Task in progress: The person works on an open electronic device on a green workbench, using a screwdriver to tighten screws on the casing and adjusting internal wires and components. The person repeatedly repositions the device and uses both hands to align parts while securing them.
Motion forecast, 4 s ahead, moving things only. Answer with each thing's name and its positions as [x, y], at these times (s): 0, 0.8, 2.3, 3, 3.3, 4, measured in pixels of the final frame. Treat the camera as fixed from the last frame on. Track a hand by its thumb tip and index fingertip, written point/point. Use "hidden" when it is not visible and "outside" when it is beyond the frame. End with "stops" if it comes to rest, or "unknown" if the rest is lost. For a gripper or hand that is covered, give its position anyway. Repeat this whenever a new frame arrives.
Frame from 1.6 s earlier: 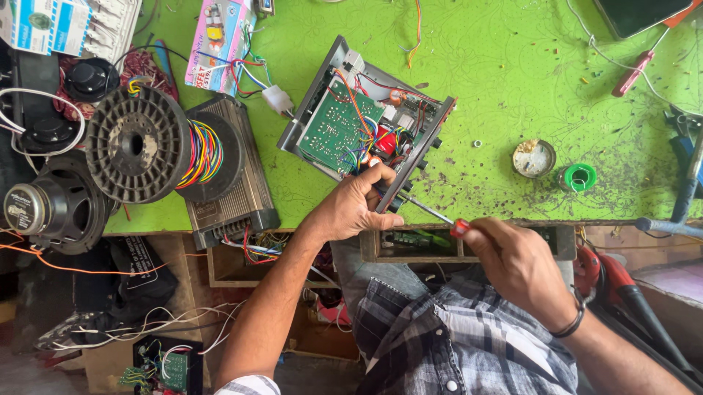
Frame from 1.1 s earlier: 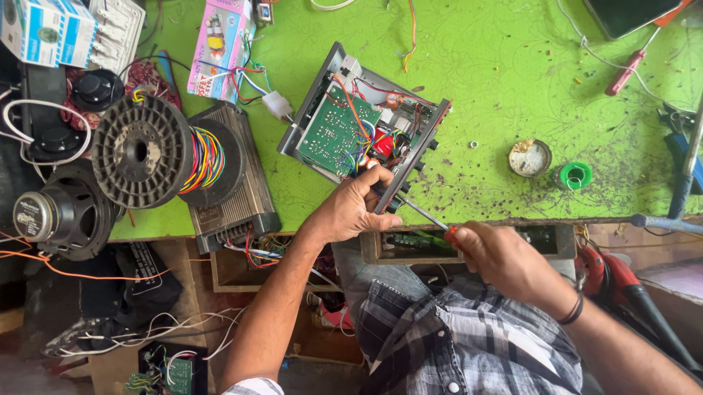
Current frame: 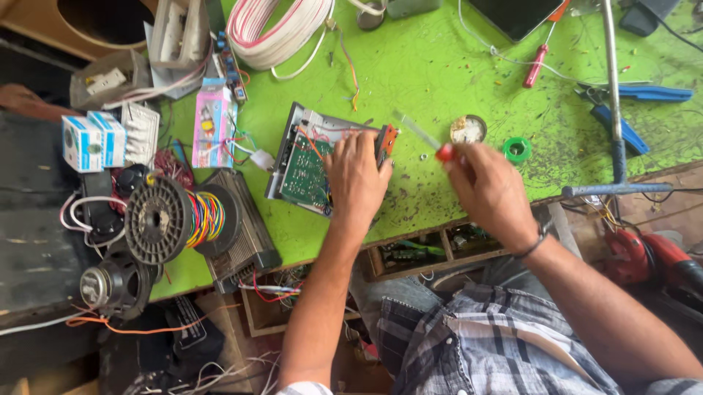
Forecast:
large red-handled screwdriver: [446, 154] [443, 180] [445, 176] [447, 173] [450, 170] [448, 178]
left hand: [392, 160]/[373, 135] [385, 165]/[370, 150] stops
right hand: [447, 171]/[452, 153] [445, 201]/[442, 175] [487, 179]/[490, 167] [487, 185]/[498, 173] [489, 181]/[500, 166] [494, 178]/[501, 168]

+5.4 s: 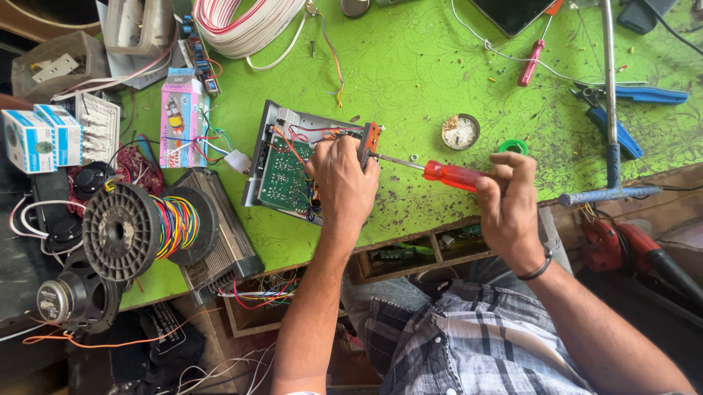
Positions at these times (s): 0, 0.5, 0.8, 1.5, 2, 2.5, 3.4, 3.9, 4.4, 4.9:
open electronic device with green circuit board: [310, 161] [313, 164] [317, 159] [327, 162] [321, 169] [326, 163] [314, 153] stops
large red-handled screwdriver: [437, 171] [436, 166] [438, 162] [440, 175] [442, 186] [446, 180] [452, 163] [451, 166] [443, 162] [433, 151]
left hand: [373, 160]/[358, 147] [354, 133]/[349, 137] [365, 136]/[361, 141] [375, 152]/[369, 162] [376, 162]/[372, 172] [382, 145]/[379, 160] [373, 162]/[364, 152] [359, 189]/[353, 177] [369, 194]/[347, 175] [368, 209]/[347, 191]
right hand: [478, 174]/[495, 154] [469, 186]/[482, 164] [473, 181]/[481, 159] [482, 193]/[489, 174] [481, 191]/[484, 183] [475, 179]/[485, 176] [470, 167]/[487, 157] [470, 170]/[484, 160] [463, 171]/[478, 154] [428, 184]/[426, 152]

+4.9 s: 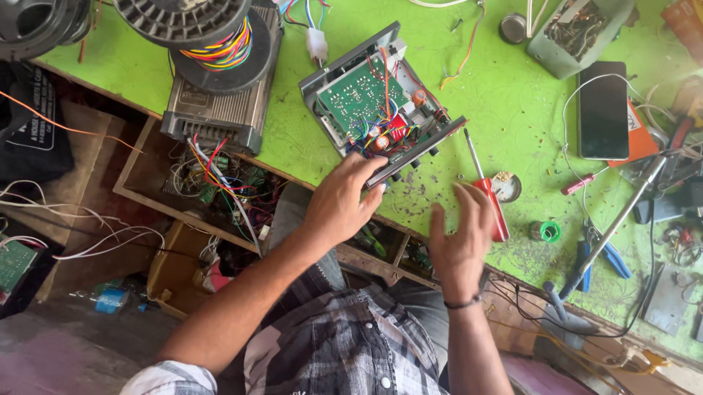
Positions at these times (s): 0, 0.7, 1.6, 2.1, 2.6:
open electronic device with green circuit board: [378, 108] [381, 109] [380, 111] [387, 115] [382, 141]
left hand: [381, 186]/[376, 159] [384, 188]/[381, 157] [382, 180]/[380, 172] [390, 185]/[388, 175] [369, 186]/[368, 180]
right hand: [436, 206]/[459, 183] [414, 190]/[432, 148] [413, 187]/[431, 157] [421, 192]/[432, 164] [436, 199]/[458, 182]

